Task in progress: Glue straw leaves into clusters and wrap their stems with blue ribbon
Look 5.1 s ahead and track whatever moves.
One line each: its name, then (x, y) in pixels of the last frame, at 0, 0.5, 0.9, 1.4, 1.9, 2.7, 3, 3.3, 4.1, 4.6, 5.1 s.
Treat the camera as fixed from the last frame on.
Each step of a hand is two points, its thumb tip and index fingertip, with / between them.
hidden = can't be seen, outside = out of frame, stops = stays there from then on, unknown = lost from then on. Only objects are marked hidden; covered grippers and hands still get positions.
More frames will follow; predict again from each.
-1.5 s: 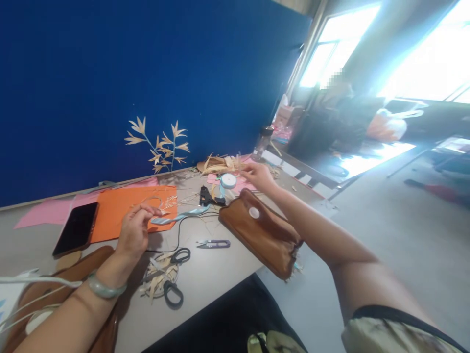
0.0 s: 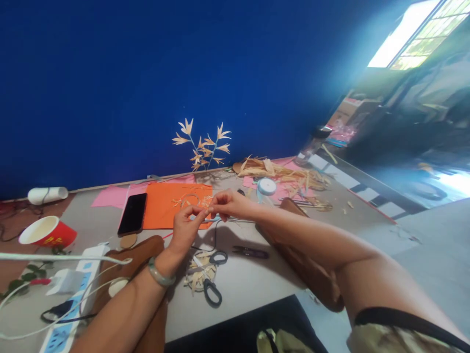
left hand: (209, 210)/(208, 215) (208, 212)/(208, 217) (202, 210)/(200, 207) (203, 209)/(205, 213) (211, 217)/(213, 223) (218, 221)/(214, 229) (209, 215)/(208, 211) (201, 214)/(201, 213) (198, 198)/(194, 195) (197, 200)/(195, 199) (209, 207)/(204, 206)
right hand: (207, 210)/(211, 214) (209, 212)/(212, 215) (232, 199)/(237, 204) (218, 203)/(218, 208) (212, 216)/(214, 222) (223, 214)/(227, 219) (261, 219)/(267, 232) (376, 210)/(369, 229) (261, 225)/(248, 207) (208, 215)/(211, 214) (211, 207)/(213, 210)

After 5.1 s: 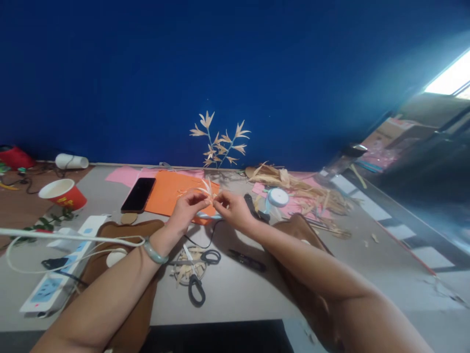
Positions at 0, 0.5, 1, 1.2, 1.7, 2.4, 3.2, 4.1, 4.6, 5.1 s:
straw leaf cluster: (208, 190) (208, 194) (202, 187) (201, 186) (202, 186) (198, 182) (194, 181) (199, 183) stops
left hand: (212, 200)/(207, 198) (215, 203)/(213, 204) (208, 198)/(204, 200) (206, 196)/(203, 197) (205, 196)/(203, 196) (204, 193)/(199, 193) stops
right hand: (214, 201)/(216, 205) (213, 206)/(214, 211) (209, 219)/(209, 223) (203, 246)/(204, 246) (207, 257)/(209, 252) (235, 226)/(234, 223) (264, 212)/(263, 212) (258, 193)/(256, 191) (241, 197)/(240, 192) (243, 195)/(245, 188)

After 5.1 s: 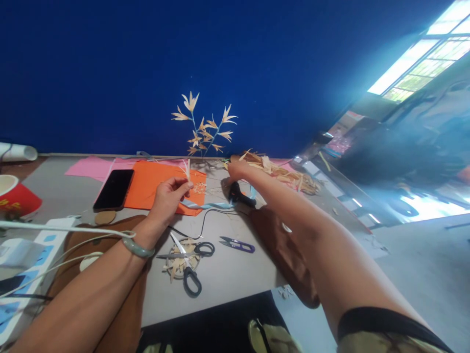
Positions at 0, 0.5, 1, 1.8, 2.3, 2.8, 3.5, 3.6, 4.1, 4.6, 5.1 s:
black hot glue gun: (239, 195) (239, 195) (236, 193) (246, 168) (246, 158) (227, 168) (218, 181) (217, 181) (227, 171) (233, 180) (224, 184)
light blue ribbon strip: (209, 206) (209, 206) (209, 206) (210, 200) (212, 201) (201, 204) (199, 201) (199, 201) (201, 201) (207, 196) (202, 199)
left hand: (194, 183)/(188, 182) (194, 183)/(189, 182) (195, 185)/(188, 183) (195, 185)/(189, 184) (196, 183)/(193, 187) (192, 180)/(192, 183) (199, 182)/(196, 185) (198, 182)/(197, 186) (196, 181)/(193, 183) (200, 184)/(198, 186) (199, 184)/(195, 188)
right hand: (230, 184)/(232, 177) (240, 189)/(241, 183) (243, 198)/(244, 192) (247, 178)/(248, 173) (233, 171)/(237, 174) (223, 174)/(224, 188) (214, 191)/(217, 197) (213, 192)/(216, 197) (224, 178)/(222, 193) (224, 192)/(225, 191) (220, 196)/(222, 198)

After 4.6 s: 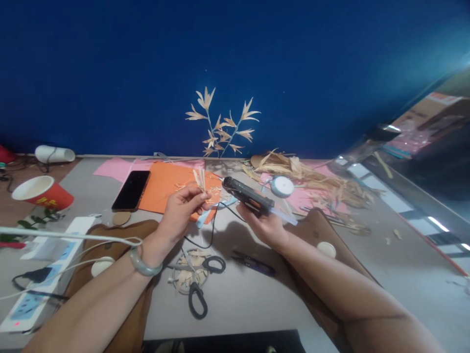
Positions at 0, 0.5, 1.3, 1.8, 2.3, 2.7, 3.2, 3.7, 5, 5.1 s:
straw leaf cluster: (201, 180) (199, 181) (180, 173) (178, 172) (167, 168) (166, 165) (166, 167) (170, 167) (189, 179) (192, 180)
black hot glue gun: (247, 195) (237, 200) (227, 195) (258, 179) (205, 191) (189, 192) (205, 192) (207, 187) stops
light blue ribbon strip: (215, 211) (210, 213) (204, 215) (216, 211) (202, 215) (194, 210) (203, 212) stops
left hand: (210, 194)/(209, 195) (209, 193)/(205, 197) (190, 184)/(186, 185) (188, 183)/(183, 184) (179, 180)/(174, 180) (177, 177)/(173, 178) (178, 178)/(174, 179) (179, 179)/(175, 180) (202, 193)/(196, 192) (206, 196)/(199, 194)
right hand: (238, 205)/(240, 203) (233, 209)/(235, 210) (229, 209)/(230, 193) (263, 196)/(260, 178) (212, 200)/(211, 190) (197, 198)/(193, 188) (213, 199)/(210, 188) (205, 236)/(202, 233) (212, 193)/(218, 196) (212, 189)/(218, 194)

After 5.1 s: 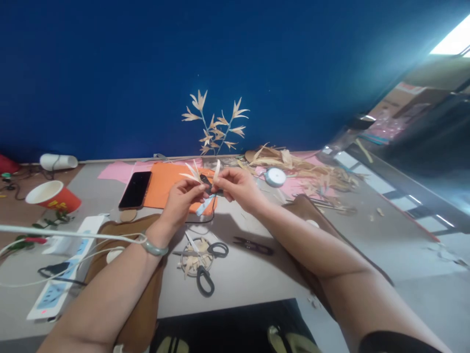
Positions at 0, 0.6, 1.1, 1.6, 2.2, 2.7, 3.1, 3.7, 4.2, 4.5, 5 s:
straw leaf cluster: (193, 174) (205, 181) (207, 182) (207, 182) (207, 181) (207, 182) (207, 182) (192, 170) (189, 169) (188, 169) (206, 177)
black hot glue gun: (207, 183) (207, 183) (207, 183) (207, 183) (207, 183) (207, 183) (207, 183) (208, 185) (207, 184) (234, 165) (247, 175)
single straw leaf: (217, 170) (222, 174) (221, 175) (221, 175) (221, 175) (220, 176) (220, 176) (198, 166) (194, 164) (193, 164) (212, 173)
left hand: (207, 186)/(201, 186) (216, 193)/(210, 188) (218, 195)/(213, 194) (218, 195)/(213, 194) (218, 194)/(211, 192) (218, 195)/(211, 195) (218, 196)/(212, 196) (203, 182)/(195, 182) (199, 180)/(193, 179) (198, 179)/(193, 179) (213, 188)/(209, 190)
right hand: (212, 178)/(217, 183) (218, 182)/(220, 189) (218, 185)/(219, 192) (217, 185)/(218, 193) (217, 184)/(220, 193) (217, 185)/(218, 193) (217, 186)/(219, 194) (220, 183)/(220, 181) (215, 189)/(213, 179) (229, 172)/(230, 167) (228, 187)/(231, 187)

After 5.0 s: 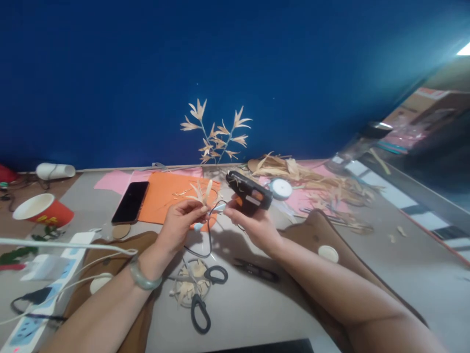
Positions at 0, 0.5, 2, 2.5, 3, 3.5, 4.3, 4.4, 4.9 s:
straw leaf cluster: (202, 194) (214, 209) (195, 190) stops
black hot glue gun: (248, 191) (247, 190) (237, 211) (223, 214) stops
single straw leaf: (209, 189) (222, 204) (201, 185) stops
left hand: (209, 207)/(206, 208) (225, 222)/(220, 224) (202, 202)/(200, 205) (199, 200)/(197, 207) (201, 200)/(198, 210) stops
right hand: (226, 208)/(230, 206) (223, 212)/(227, 213) (226, 218)/(229, 214) (222, 225)/(225, 222) (224, 226)/(228, 224) stops

